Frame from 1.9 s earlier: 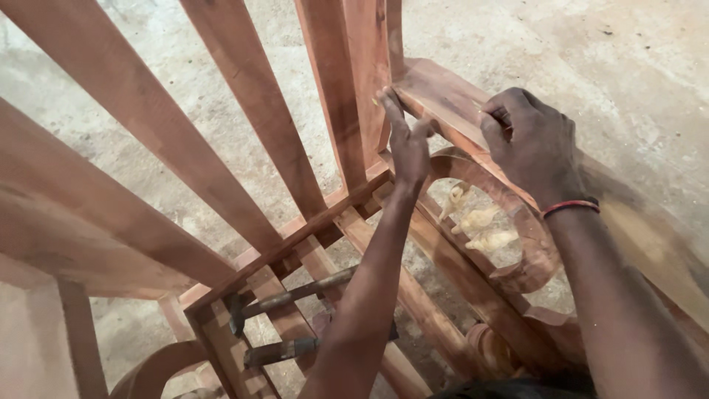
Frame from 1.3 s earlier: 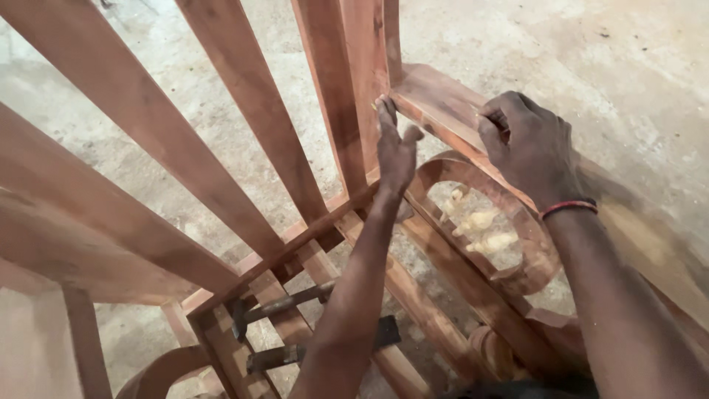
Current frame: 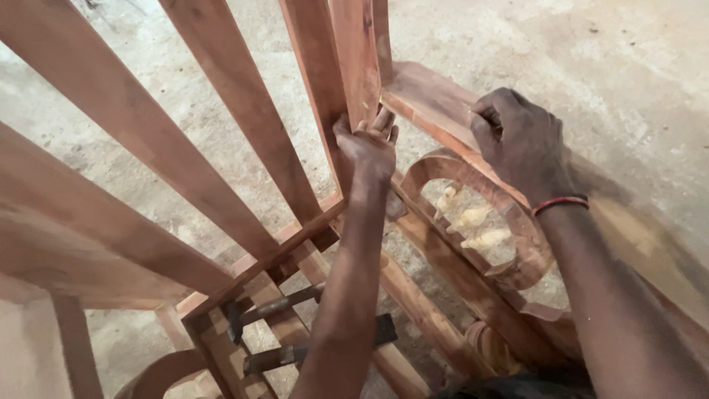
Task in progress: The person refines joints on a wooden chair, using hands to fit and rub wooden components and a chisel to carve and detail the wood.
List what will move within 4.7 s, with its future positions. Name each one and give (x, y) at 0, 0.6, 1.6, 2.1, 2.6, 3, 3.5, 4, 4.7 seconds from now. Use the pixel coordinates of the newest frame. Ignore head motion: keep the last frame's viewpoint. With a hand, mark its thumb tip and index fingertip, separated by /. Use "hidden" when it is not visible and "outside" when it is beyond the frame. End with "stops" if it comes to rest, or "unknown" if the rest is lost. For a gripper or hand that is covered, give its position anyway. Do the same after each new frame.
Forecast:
small piece of yellow wood filler: (470, 110) (470, 109) (464, 111) (465, 115) (447, 170) (434, 209) (420, 252) (432, 248) (474, 237)
left hand: (340, 117)/(369, 107) (387, 107)/(391, 100) (384, 106)/(393, 100) (381, 103)/(387, 98) (398, 197)/(394, 197) (385, 206)/(383, 205) (427, 234)/(431, 238) (429, 243)/(426, 251) (467, 233)/(464, 242)
right hand: (478, 117)/(483, 110) (478, 118)/(482, 111) (473, 119)/(477, 114) (472, 118)/(476, 113) (475, 112)/(481, 116) (464, 138)/(467, 144) (420, 257)/(422, 251) (438, 254)/(441, 245) (484, 241)/(489, 238)

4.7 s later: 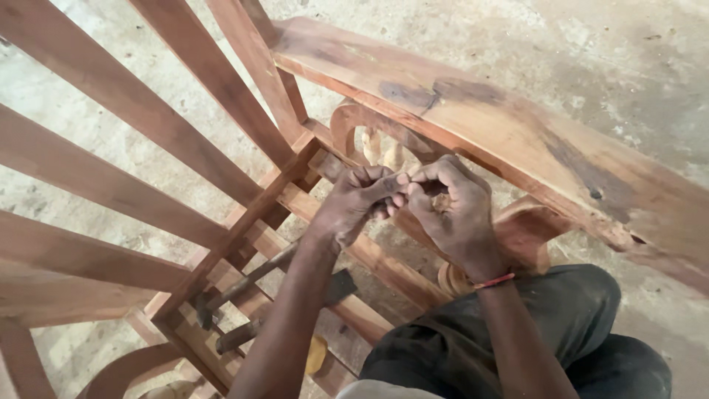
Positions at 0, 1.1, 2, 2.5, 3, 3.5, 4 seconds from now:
small piece of yellow wood filler: (407, 183) (567, 162) (631, 164) (624, 168) (660, 183) stops
left hand: (402, 180)/(402, 190) (553, 165)/(547, 172) (619, 157)/(610, 169) (614, 162)/(600, 172) (649, 176)/(625, 186) (660, 172)/(633, 181) (652, 172)/(632, 185)
right hand: (414, 186)/(418, 181) (591, 172)/(588, 169) (645, 180)/(642, 177) (646, 183)/(657, 188) (677, 197)/(682, 197) (664, 190)/(666, 185) (669, 191)/(672, 191)

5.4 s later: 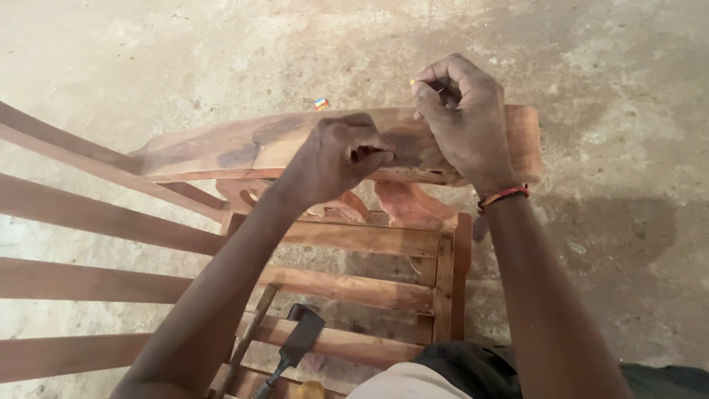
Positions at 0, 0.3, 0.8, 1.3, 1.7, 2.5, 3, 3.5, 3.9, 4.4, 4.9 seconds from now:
small piece of yellow wood filler: (413, 82) (416, 83) (412, 83) (423, 74) (416, 79) (419, 77) (423, 75) (423, 78) (423, 80) (420, 83) (384, 99)
left hand: (386, 154)/(389, 151) (369, 169)/(398, 156) (365, 174)/(404, 155) (361, 159)/(385, 146) (349, 180)/(384, 157) (344, 180)/(386, 155) (356, 179)/(382, 145) (352, 186)/(383, 163) (354, 189)/(389, 163) (347, 169)/(359, 163) (382, 109)/(390, 111)
right hand: (420, 85)/(421, 88) (421, 86)/(423, 90) (418, 84)/(422, 91) (429, 78)/(427, 85) (426, 82)/(421, 86) (427, 82)/(426, 87) (430, 80)/(431, 86) (428, 81)/(429, 86) (430, 84)/(428, 90) (426, 85)/(427, 92) (389, 109)/(391, 104)

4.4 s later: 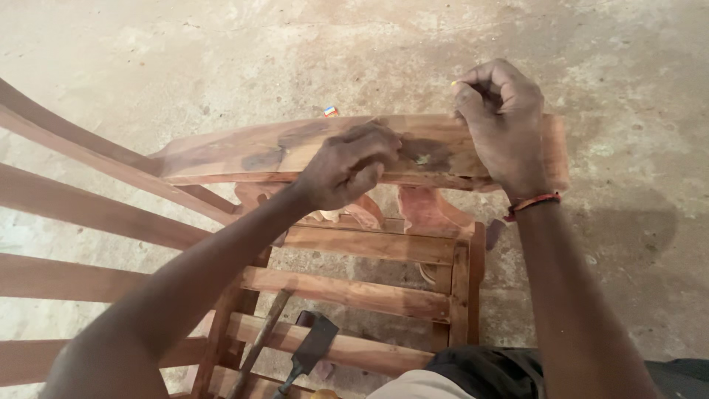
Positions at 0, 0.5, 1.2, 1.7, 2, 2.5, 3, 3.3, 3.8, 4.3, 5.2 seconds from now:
small piece of yellow wood filler: (454, 83) (419, 98) (435, 92) (440, 89) (440, 91) (441, 91) (440, 93) (449, 90) (443, 87) (445, 88) (448, 83)
left hand: (380, 165)/(392, 160) (416, 108)/(422, 111) (402, 134)/(404, 137) (414, 156)/(417, 151) (413, 161)/(415, 157) (386, 171)/(410, 156) (399, 164)/(419, 151) (402, 138)/(412, 137) (417, 163)/(426, 130) (424, 162)/(426, 128) (398, 183)/(415, 159)
right hand: (460, 85)/(460, 92) (424, 107)/(426, 102) (439, 99)/(441, 100) (445, 96)/(445, 95) (446, 95)/(446, 95) (445, 95)/(447, 95) (444, 98)/(448, 101) (451, 94)/(451, 95) (450, 91)/(449, 94) (448, 92)/(449, 95) (451, 88)/(453, 91)

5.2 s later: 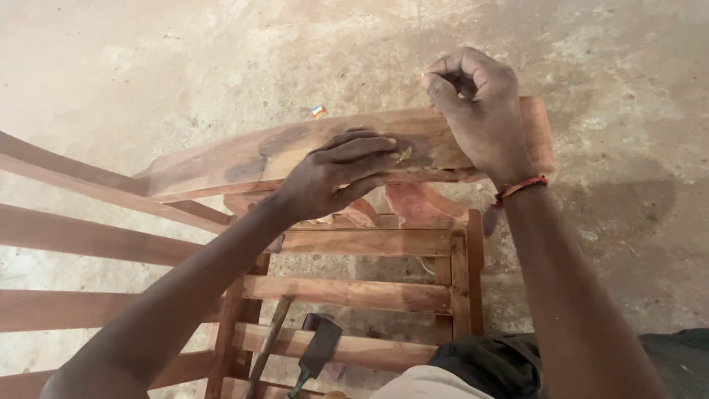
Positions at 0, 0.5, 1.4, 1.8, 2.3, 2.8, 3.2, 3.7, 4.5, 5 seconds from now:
small piece of yellow wood filler: (423, 75) (425, 76) (425, 77) (424, 73) (402, 90) hidden hidden hidden hidden hidden
left hand: (383, 184)/(397, 158) (385, 183)/(395, 158) (384, 180)/(401, 169) (369, 181)/(396, 164) (390, 90)/(400, 100) (379, 117)/(379, 124) (427, 169)/(422, 160) (430, 172)/(425, 159) (431, 164)/(428, 159) (440, 169)/(427, 164)
right hand: (428, 80)/(430, 83) (429, 78)/(431, 82) (429, 80)/(431, 82) (429, 78)/(431, 81) (408, 99)/(408, 92) (419, 95)/(415, 90) (453, 80)/(452, 74) (447, 80)/(448, 72) (443, 82)/(449, 75) (440, 81)/(449, 74)

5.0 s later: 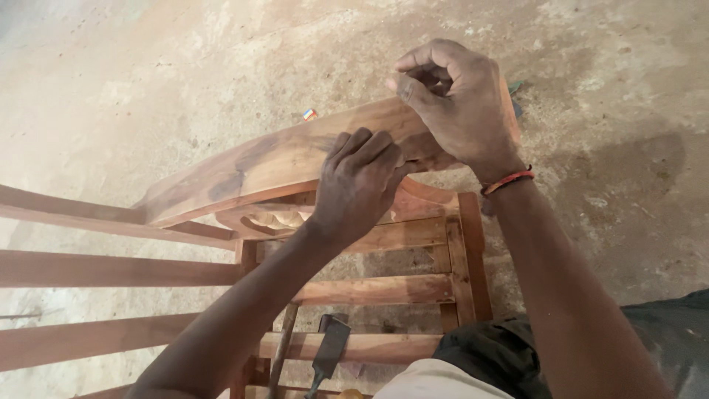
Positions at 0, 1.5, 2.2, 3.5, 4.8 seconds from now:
left hand: (410, 169)/(395, 166) (419, 170)/(412, 132) (393, 169)/(394, 159) (362, 123)/(364, 131) (364, 168)/(361, 144)

